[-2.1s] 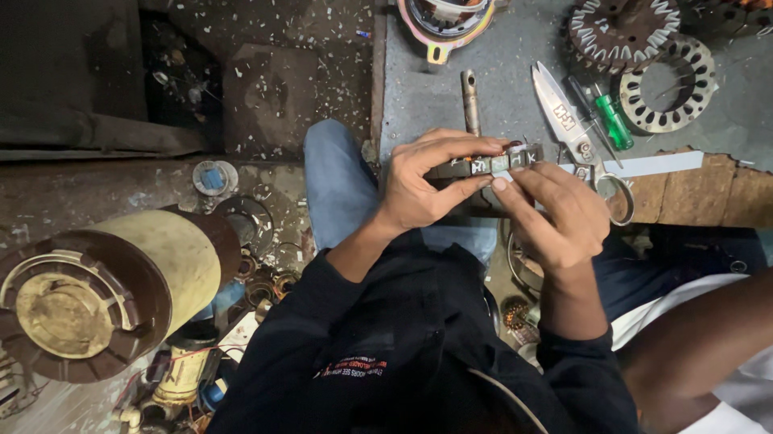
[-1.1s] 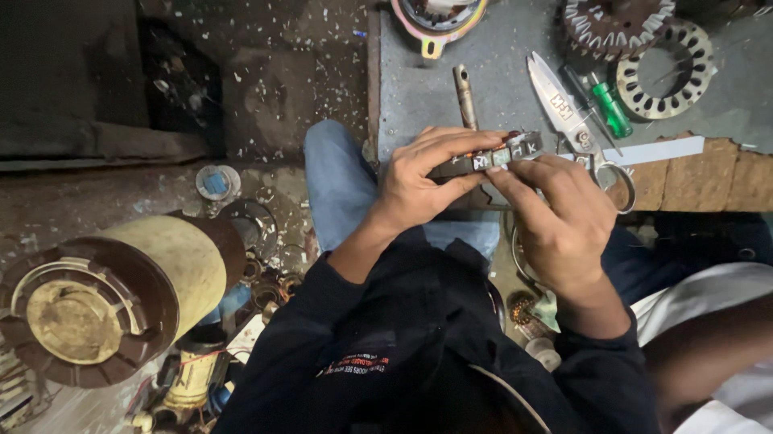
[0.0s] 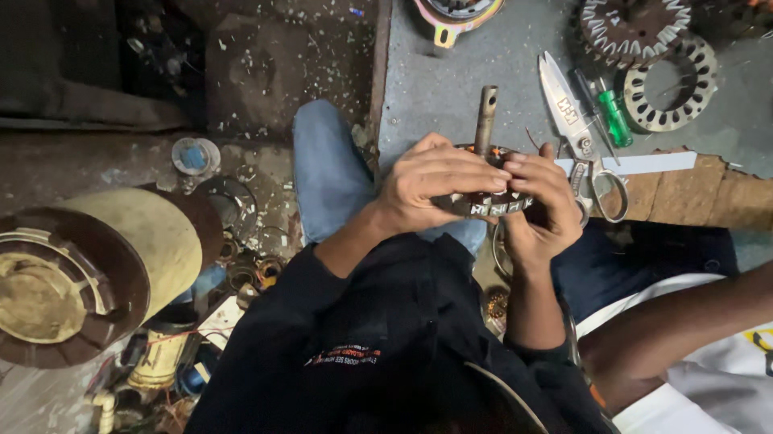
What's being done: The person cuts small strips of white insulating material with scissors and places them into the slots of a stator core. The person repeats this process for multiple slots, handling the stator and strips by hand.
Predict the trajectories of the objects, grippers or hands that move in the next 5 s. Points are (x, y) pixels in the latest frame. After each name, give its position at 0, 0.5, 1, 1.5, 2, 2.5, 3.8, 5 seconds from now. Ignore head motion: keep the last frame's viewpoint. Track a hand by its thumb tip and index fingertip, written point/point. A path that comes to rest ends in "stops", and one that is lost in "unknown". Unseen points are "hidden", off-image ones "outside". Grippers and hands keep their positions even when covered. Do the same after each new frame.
copper-wound stator with shaft: (486, 195) (486, 193) (485, 139) (489, 134) (500, 113) (506, 113) stops
large metal scissors: (580, 141) (580, 141) (580, 141) (580, 141) (580, 141) (645, 220) (491, 237) (544, 209)
long white insulating strip: (628, 164) (628, 164) (628, 164) (628, 164) (628, 164) (593, 193) (586, 184) (576, 185)
left hand: (488, 215)/(498, 185) (488, 214)/(494, 173) (482, 166)/(487, 121) (490, 155)/(495, 119) (487, 145)/(487, 108) (483, 218)/(502, 202) (499, 190)/(503, 161) (488, 190)/(498, 164)
right hand: (499, 195)/(518, 182) (497, 194)/(517, 178) (510, 145)/(523, 148) (511, 140)/(519, 139) (601, 198)/(616, 173) (599, 226)/(641, 184) (458, 275)/(487, 226) (499, 257)/(532, 214)

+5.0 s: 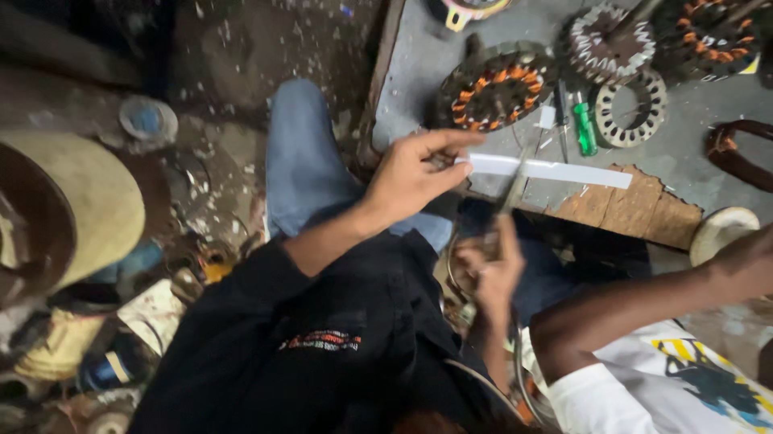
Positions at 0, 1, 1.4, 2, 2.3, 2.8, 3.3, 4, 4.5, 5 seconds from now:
copper-wound stator with shaft: (495, 92) (495, 92) (487, 126) (485, 141) (484, 142) (486, 139) (482, 136) (489, 130) (480, 136) (470, 167)
large metal scissors: (510, 200) (545, 136) stops
long white insulating strip: (546, 170) (581, 174) stops
small white insulation piece: hidden hidden (533, 177) (493, 158) (499, 158) (499, 154) hidden hidden hidden hidden
left hand: (465, 170)/(477, 147) (501, 97)/(499, 19) (479, 142)/(495, 97) (470, 162)/(490, 122) (472, 159)/(496, 128) (478, 153)/(501, 124) (480, 159)/(508, 124) (480, 156)/(507, 120) (475, 158)/(500, 122) (474, 190)/(483, 152)
right hand: (462, 245)/(495, 210) (513, 201)/(522, 192) (519, 182)/(538, 177) (493, 165)/(502, 162) (498, 161)/(509, 159) (498, 167)/(500, 156) (505, 167)/(500, 156) (510, 160)/(498, 148) (506, 157)/(515, 148) (477, 167)/(499, 158)

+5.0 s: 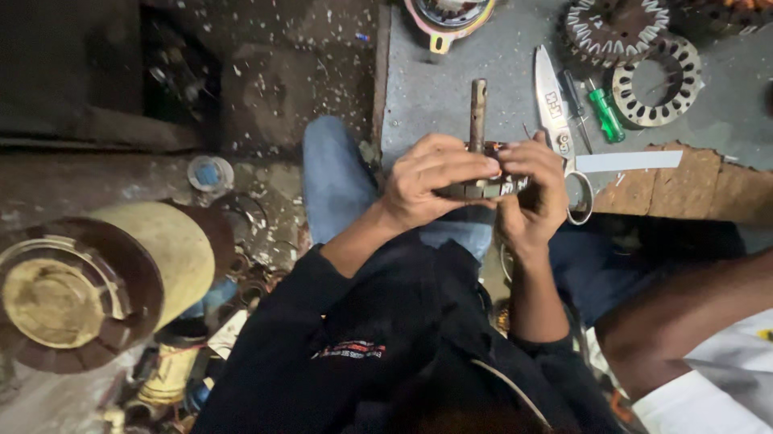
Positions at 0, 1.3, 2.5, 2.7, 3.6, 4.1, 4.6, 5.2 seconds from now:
copper-wound stator with shaft: (481, 181) (483, 144) (490, 133) (494, 130) (489, 107) (495, 113) stops
large metal scissors: (562, 141) (562, 141) (562, 141) (562, 141) (562, 141) (562, 141) (620, 192) (500, 251)
long white insulating strip: (598, 163) (598, 163) (598, 163) (598, 163) (598, 163) (598, 163) (593, 190) (584, 181)
black-handled screwdriver: (577, 110) (577, 110) (592, 165) (595, 168) (613, 97) (581, 116) stops
left hand: (490, 202)/(490, 165) (487, 165)/(494, 122) (502, 151)/(508, 116) (502, 146)/(507, 111) (498, 94)/(496, 66) (483, 208)/(500, 171) (487, 216)/(504, 202) (506, 185)/(513, 162)
right hand: (491, 178)/(513, 166) (584, 133)/(597, 124) (549, 143)/(579, 150) (564, 147)/(593, 152) (608, 107)/(631, 94) (555, 203)/(573, 179) (601, 246)/(650, 195) (480, 301)/(504, 243)

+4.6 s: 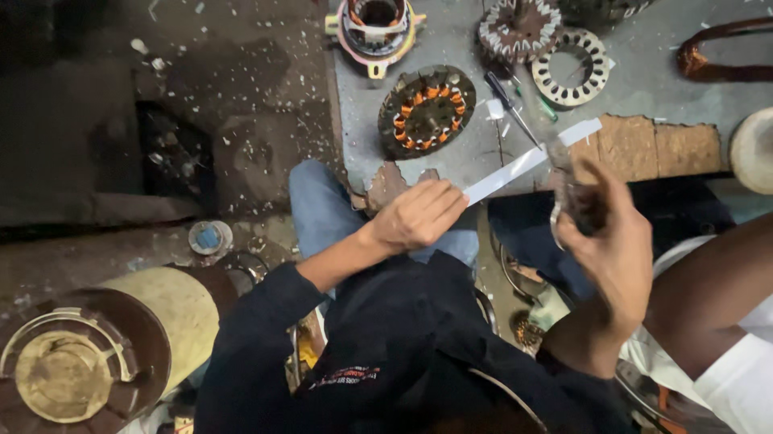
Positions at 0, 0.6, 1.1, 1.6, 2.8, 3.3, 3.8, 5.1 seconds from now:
copper-wound stator with shaft: (428, 112) (428, 112) (428, 112) (428, 112) (428, 112) (428, 112) (429, 140) (433, 147)
large metal scissors: (558, 159) (474, 243) (466, 215) (464, 215) (504, 134) (497, 123) stops
long white insulating strip: (531, 160) (509, 156) (506, 148) (499, 149) (536, 138) stops
small white insulation piece: hidden hidden hidden hidden (450, 185) (507, 170) (453, 150) (451, 154)
left hand: (453, 209)/(464, 192) (462, 177)/(465, 156) (460, 176)/(458, 149) (450, 169)/(449, 140) (442, 188)/(450, 175) (442, 92)/(413, 43) (427, 159)/(427, 118) (437, 162)/(441, 131)
right hand: (559, 214)/(587, 157) (471, 298)/(485, 240) (459, 268)/(473, 219) (472, 274)/(473, 228) (509, 182)/(511, 153) (515, 173)/(520, 161) (457, 159)/(461, 154) (459, 168)/(446, 153)

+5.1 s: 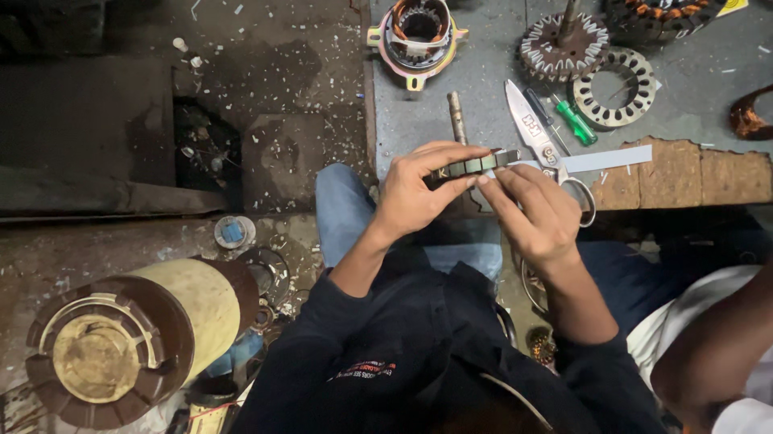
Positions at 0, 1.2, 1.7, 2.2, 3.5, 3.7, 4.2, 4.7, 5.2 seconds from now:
copper-wound stator with shaft: (471, 166) (472, 192) (470, 197) (463, 155) (470, 131) stops
large metal scissors: (547, 152) (547, 152) (547, 152) (547, 152) (547, 152) (576, 167) (616, 250) (532, 238) (524, 265)
long white insulating strip: (586, 163) (586, 163) (586, 163) (586, 163) (586, 163) (557, 181) (584, 176) (555, 153) (559, 148)
small white insulation piece: (489, 175) hidden (482, 196) hidden hidden hidden hidden hidden hidden
left hand: (474, 181)/(481, 151) (485, 218)/(472, 159) (482, 220)/(457, 167) (463, 173)/(459, 134) (487, 221)/(491, 179) (476, 224)/(485, 196) (506, 202)/(512, 185) (494, 178)/(496, 157) (501, 186)/(505, 160)
right hand: (497, 189)/(486, 173) (482, 198)/(497, 177) (484, 200)/(497, 184) (488, 158)/(497, 156) (552, 216)/(566, 171) (584, 222)/(602, 175) (560, 280)/(600, 254) (543, 274)/(523, 252) (506, 298)/(527, 255)

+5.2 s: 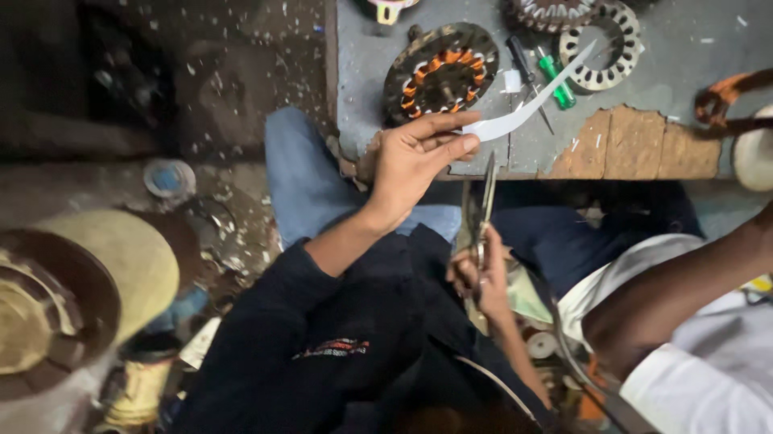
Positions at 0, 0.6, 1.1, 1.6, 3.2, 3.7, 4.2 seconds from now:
large metal scissors: (482, 227) (451, 195) (458, 191) (448, 199) hidden hidden (479, 193)
long white insulating strip: (534, 105) (502, 124) (511, 102) (508, 105) stops
left hand: (468, 142)/(474, 114) (450, 138)/(447, 108) (447, 139)/(455, 116) (448, 142)/(446, 104) (443, 149)/(438, 114) stops
right hand: (460, 258)/(483, 216) (445, 239)/(464, 186) (459, 231)/(469, 183) (626, 165)/(667, 126) unknown

